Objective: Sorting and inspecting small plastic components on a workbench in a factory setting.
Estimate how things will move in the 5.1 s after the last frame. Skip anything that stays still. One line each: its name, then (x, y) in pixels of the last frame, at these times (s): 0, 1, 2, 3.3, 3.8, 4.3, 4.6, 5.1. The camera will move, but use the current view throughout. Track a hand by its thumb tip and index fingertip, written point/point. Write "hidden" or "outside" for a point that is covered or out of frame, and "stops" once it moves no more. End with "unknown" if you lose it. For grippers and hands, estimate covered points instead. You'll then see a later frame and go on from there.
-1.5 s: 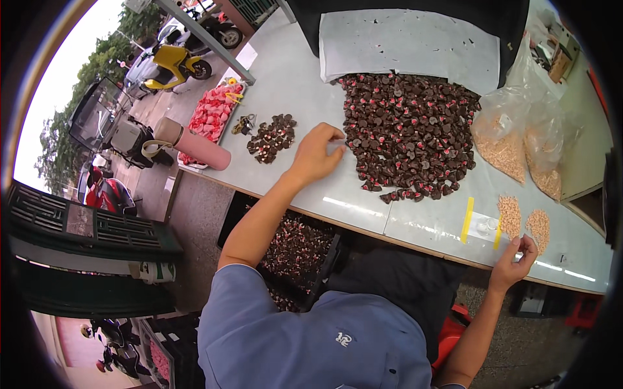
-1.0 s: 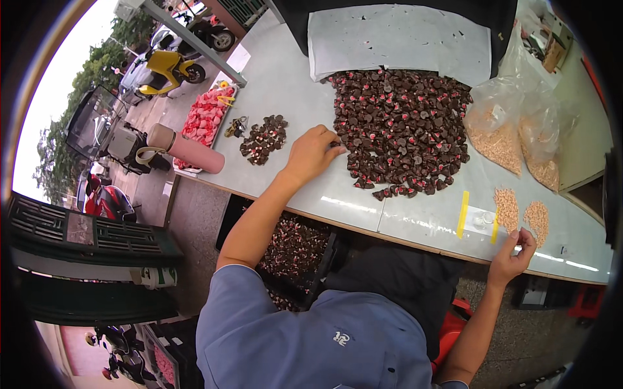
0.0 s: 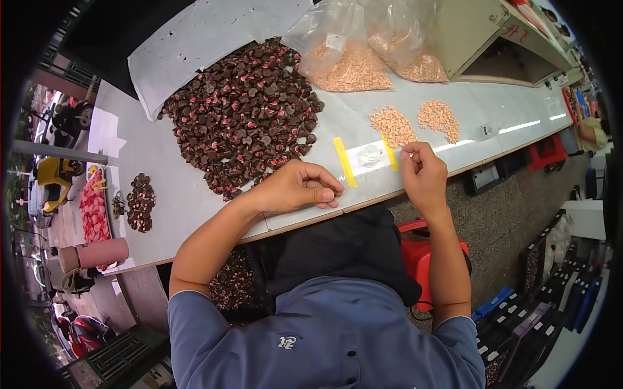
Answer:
tiny peach plastic insert: (403, 150) (395, 166) (342, 202) hidden (352, 186) (339, 190) (341, 187) hidden
left hand: (334, 193)/(338, 190) (337, 197)/(344, 195) (338, 208)/(339, 202) (340, 198)/(348, 190) (338, 188)/(347, 183) (335, 189)/(345, 184) (335, 187)/(344, 182) (330, 194)/(337, 186)
right hand: (407, 152)/(409, 150) (395, 166)/(397, 166) (351, 202)/(349, 197) (393, 154)/(390, 154) (364, 183)/(361, 183) (350, 191)/(347, 190) (360, 186)/(360, 181) (446, 144)/(446, 141)

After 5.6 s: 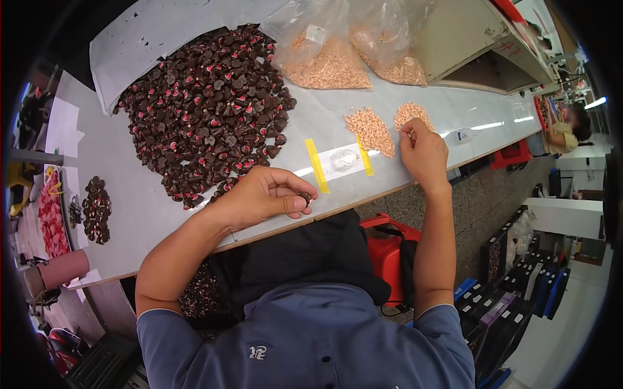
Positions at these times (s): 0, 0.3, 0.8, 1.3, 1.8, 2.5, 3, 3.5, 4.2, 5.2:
tiny peach plastic insert: hidden (400, 129) (347, 185) (313, 199) (315, 205) (338, 189) (358, 160) (331, 188) hidden hidden
left hand: (305, 202)/(313, 193) (304, 203)/(311, 193) (309, 201)/(312, 198) (311, 202)/(313, 203) (310, 209)/(311, 209) (313, 203)/(315, 203) (314, 206)/(321, 198) (311, 194)/(320, 188) (310, 197)/(319, 194) (138, 176)/(126, 161)
right hand: (406, 133)/(408, 131) (405, 133)/(407, 131) (354, 185)/(355, 185) (322, 201)/(323, 197) (324, 205)/(325, 203) (346, 188)/(348, 186) (367, 158)/(367, 156) (341, 184)/(342, 184) (323, 190)/(330, 178) (403, 143)/(412, 134)

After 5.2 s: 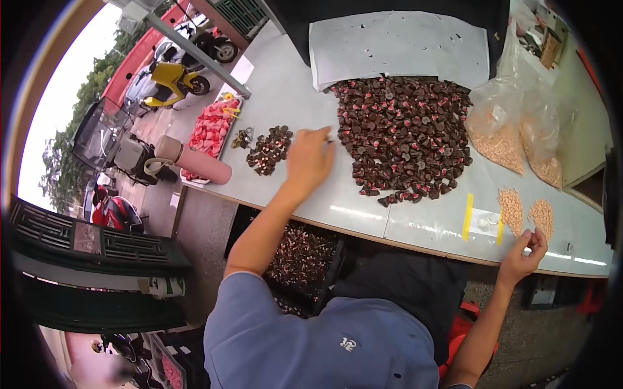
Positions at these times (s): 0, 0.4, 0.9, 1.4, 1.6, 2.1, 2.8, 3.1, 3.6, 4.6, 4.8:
dark brown plastic piece: hidden hidden hidden hidden (373, 189) (384, 205) (445, 247) (447, 247) stops
tiny peach plastic insert: hidden hidden hidden hidden hidden hidden hidden (512, 236) (512, 234) (457, 240) (455, 245)
left hand: (332, 145)/(329, 129) (336, 145)/(335, 134) (352, 164)/(352, 136) (376, 176)/(379, 140) (368, 171)/(366, 141) (385, 213)/(383, 200) (443, 252)/(451, 247) (446, 251)/(452, 246) (446, 252)/(453, 248) (454, 245)/(452, 247) (453, 247)/(452, 247)
right hand: (528, 232)/(537, 227) (528, 232)/(535, 227) (528, 233)/(533, 230) (526, 233)/(531, 229) (527, 233)/(531, 230) (528, 233)/(532, 231) (514, 244)/(518, 242) (513, 242)/(516, 241) (514, 239)/(518, 239) (462, 247)/(465, 238) (466, 249)/(472, 240)

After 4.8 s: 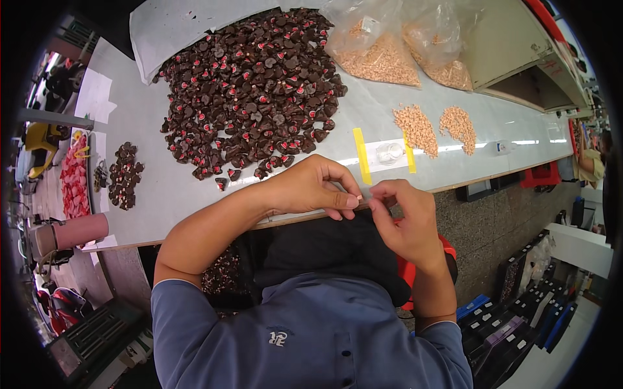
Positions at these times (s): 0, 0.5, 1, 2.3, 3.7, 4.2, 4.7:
dark brown plastic piece: (357, 201) (359, 202) hidden (361, 183) (352, 188) (357, 193) (360, 195)
tiny peach plastic insert: (359, 197) (362, 200) (398, 171) (366, 185) hidden hidden hidden
tiny peach plastic insert: hidden hidden hidden hidden (451, 134) (427, 160) (362, 190)
left hand: (357, 202)/(357, 199) (359, 205)/(356, 204) (358, 206)/(362, 200) (358, 184)/(365, 178) (351, 187)/(358, 182) (357, 193)/(363, 190) (358, 192)/(360, 192)
right hand: (375, 198)/(379, 187) (368, 202)/(370, 198) (406, 171)/(409, 172) (376, 184)/(379, 185) (453, 138)/(456, 137) (428, 160)/(431, 160) (372, 188)/(375, 185)

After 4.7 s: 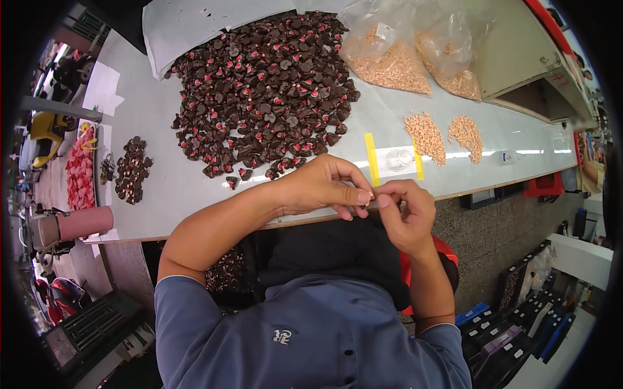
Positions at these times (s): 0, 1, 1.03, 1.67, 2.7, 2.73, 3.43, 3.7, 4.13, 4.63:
dark brown plastic piece: (369, 199) hidden hidden (372, 193) (366, 192) (366, 192) (252, 109) (152, 156) stops
dark brown plastic piece: hidden hidden hidden hidden hidden hidden hidden (198, 154) (197, 155) (194, 170)
tiny peach plastic insert: (371, 194) (391, 185) (397, 178) (410, 161) hidden hidden hidden hidden hidden hidden
left hand: (367, 196)/(369, 196) (368, 200)/(367, 199) (368, 200)/(367, 198) (369, 191)/(377, 187) (366, 191)/(373, 189) (365, 191)/(373, 189) (263, 118)/(254, 92) (154, 155)/(143, 141) (193, 162)/(187, 153) (196, 174)/(190, 165)
right hand: (381, 193)/(384, 190) (400, 185)/(402, 184) (405, 181)/(407, 180) (418, 161)/(419, 161) (378, 185)/(389, 173) (378, 186)/(388, 174) (467, 158)/(470, 157) (460, 152)/(462, 152) stops

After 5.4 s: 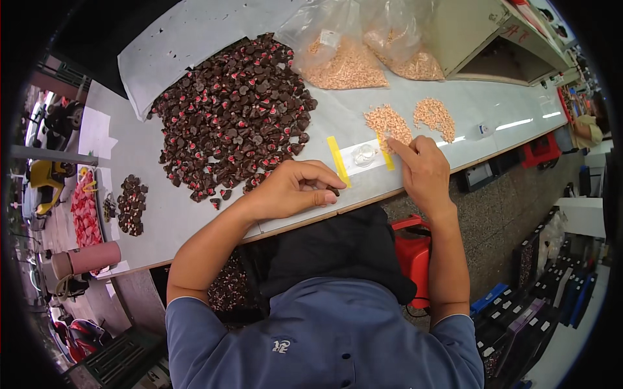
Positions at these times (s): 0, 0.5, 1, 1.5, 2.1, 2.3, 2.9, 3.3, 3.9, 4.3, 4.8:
dark brown plastic piece: (333, 191) (331, 201) (332, 200) (348, 209) (342, 207) (341, 208) hidden hidden (344, 183) (340, 183) (337, 185)
tiny peach plastic insert: hidden hidden (397, 158) (353, 207) (341, 203) (340, 204) (357, 188) (377, 153) (365, 170) (343, 184) (336, 186)
left hand: (333, 198)/(342, 187) (330, 204)/(337, 193) (329, 203)/(338, 192) (340, 208)/(346, 205) (337, 208)/(339, 207) (337, 208)/(339, 206) (339, 208)/(345, 200) (338, 193)/(345, 183) (336, 185)/(343, 179) (332, 184)/(339, 179) (331, 185)/(338, 179)
right hand: (409, 155)/(396, 139) (411, 159)/(411, 154) (402, 158)/(410, 161) (357, 210)/(364, 206) (352, 201)/(353, 198) (351, 205)/(351, 203) (367, 189)/(367, 187) (387, 152)/(388, 151) (375, 168)/(374, 166) (354, 184)/(354, 181) (348, 189)/(346, 187)

